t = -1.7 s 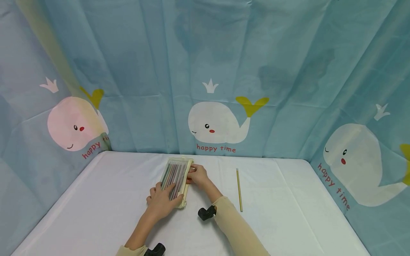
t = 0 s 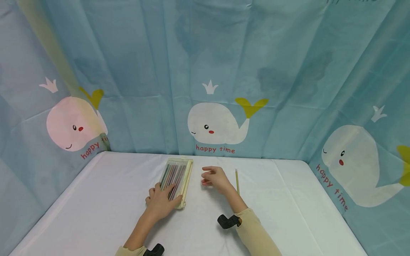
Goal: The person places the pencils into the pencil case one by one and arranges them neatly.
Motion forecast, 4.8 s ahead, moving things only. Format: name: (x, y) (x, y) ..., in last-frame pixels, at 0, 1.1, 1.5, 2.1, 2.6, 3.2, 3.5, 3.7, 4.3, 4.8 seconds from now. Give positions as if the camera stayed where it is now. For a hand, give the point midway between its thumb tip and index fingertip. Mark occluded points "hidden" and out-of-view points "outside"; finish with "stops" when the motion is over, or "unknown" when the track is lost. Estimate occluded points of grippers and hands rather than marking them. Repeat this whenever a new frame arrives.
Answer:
right hand: (198, 174) (225, 172) (230, 173) (233, 179) stops

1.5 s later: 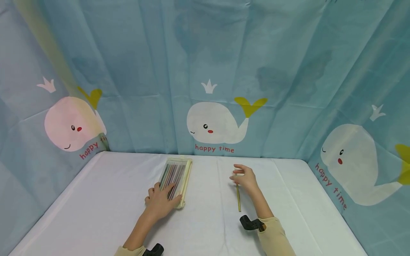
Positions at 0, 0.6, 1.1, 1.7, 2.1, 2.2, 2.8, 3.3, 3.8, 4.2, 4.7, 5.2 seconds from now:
yellow pencil: (238, 190) (238, 190) (237, 190) (237, 190) (237, 189) (237, 188) (238, 188) (236, 188) (233, 188) (230, 186) (226, 186) (222, 186)
right hand: (229, 173) (232, 178) (231, 182) (232, 182) (233, 182) (233, 182) (233, 180) (231, 180) (228, 180) (224, 178) (221, 176) (218, 176)

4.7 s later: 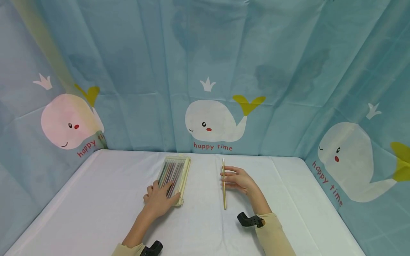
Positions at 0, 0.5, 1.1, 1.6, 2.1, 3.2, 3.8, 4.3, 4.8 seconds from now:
yellow pencil: (224, 183) (220, 183) (214, 185) (209, 187) (205, 189) (195, 186) (191, 184) (187, 183) (184, 182)
right hand: (219, 174) (216, 174) (210, 174) (205, 175) (200, 178) (190, 176) (186, 175) (183, 173) (182, 172)

